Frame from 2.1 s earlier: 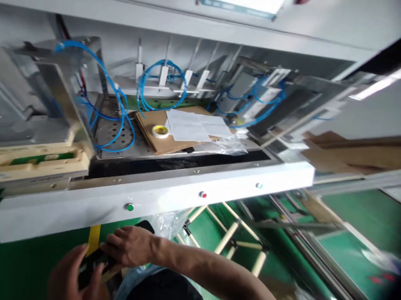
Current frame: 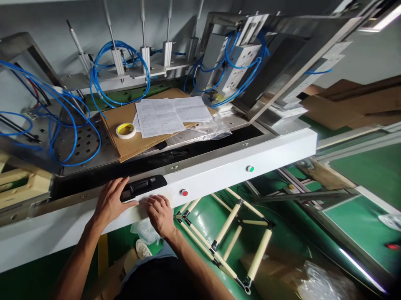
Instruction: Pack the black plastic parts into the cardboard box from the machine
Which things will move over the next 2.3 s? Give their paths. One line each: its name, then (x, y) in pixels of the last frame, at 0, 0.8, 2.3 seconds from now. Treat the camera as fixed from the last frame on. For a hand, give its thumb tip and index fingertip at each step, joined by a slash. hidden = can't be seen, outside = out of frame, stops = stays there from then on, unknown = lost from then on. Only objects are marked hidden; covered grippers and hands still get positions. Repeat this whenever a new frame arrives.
black plastic switch panel: (141, 187) (130, 190) (139, 190)
clear plastic wrap: (152, 196) (132, 196) (138, 194)
left hand: (131, 193)/(127, 179) (107, 203)/(108, 204) (128, 200)/(129, 185)
right hand: (148, 207)/(143, 205) (144, 191)/(136, 186) (138, 199)/(129, 192)

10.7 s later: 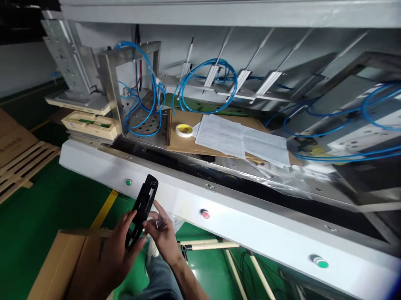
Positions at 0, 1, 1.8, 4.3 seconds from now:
black plastic switch panel: (142, 212) (141, 148) (151, 161) (95, 117)
clear plastic wrap: (160, 223) (171, 188) (177, 183) hidden
left hand: (139, 233)/(135, 210) (137, 157)/(138, 154) (148, 160)/(152, 163) unknown
right hand: (142, 221)/(149, 198) (187, 193)/(181, 191) (173, 187)/(185, 177) (104, 126)/(107, 117)

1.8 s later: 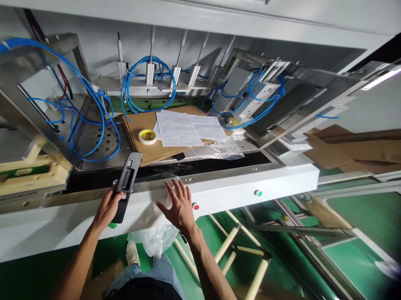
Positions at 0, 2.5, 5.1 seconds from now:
black plastic switch panel: (125, 187) (6, 162) hidden
clear plastic wrap: (158, 190) hidden (146, 197)
right hand: (159, 201)/(166, 184) (32, 170)/(31, 154) (250, 200)/(258, 195)

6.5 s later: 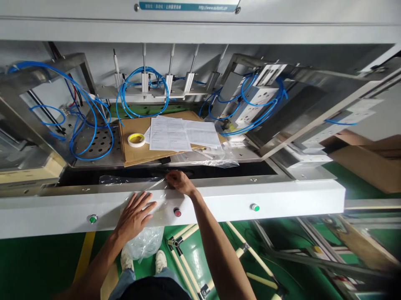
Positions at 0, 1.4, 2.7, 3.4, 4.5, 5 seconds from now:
black plastic switch panel: hidden hidden hidden hidden outside (87, 296)
clear plastic wrap: (135, 188) (139, 188) (132, 196) (140, 202) hidden hidden
clear plastic wrap: hidden hidden hidden hidden outside (87, 296)
left hand: (149, 213)/(157, 203) (116, 184)/(116, 180) (110, 176)/(111, 170) (77, 221)/(77, 215) outside outside
right hand: (166, 176)/(165, 179) (156, 207)/(162, 185) (161, 214)/(153, 206) (156, 227)/(146, 220) unknown

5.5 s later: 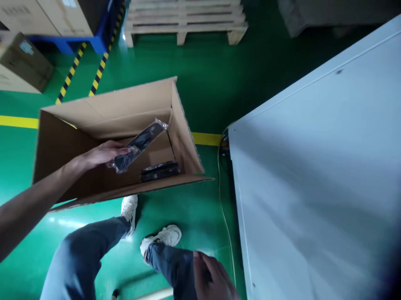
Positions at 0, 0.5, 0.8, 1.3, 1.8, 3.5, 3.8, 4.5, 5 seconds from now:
black plastic switch panel: (139, 146) outside hidden hidden hidden hidden hidden hidden outside
clear plastic wrap: (141, 144) outside hidden hidden hidden hidden hidden hidden outside
left hand: (135, 151)/(130, 159) outside unknown
right hand: (194, 255)/(193, 252) outside unknown

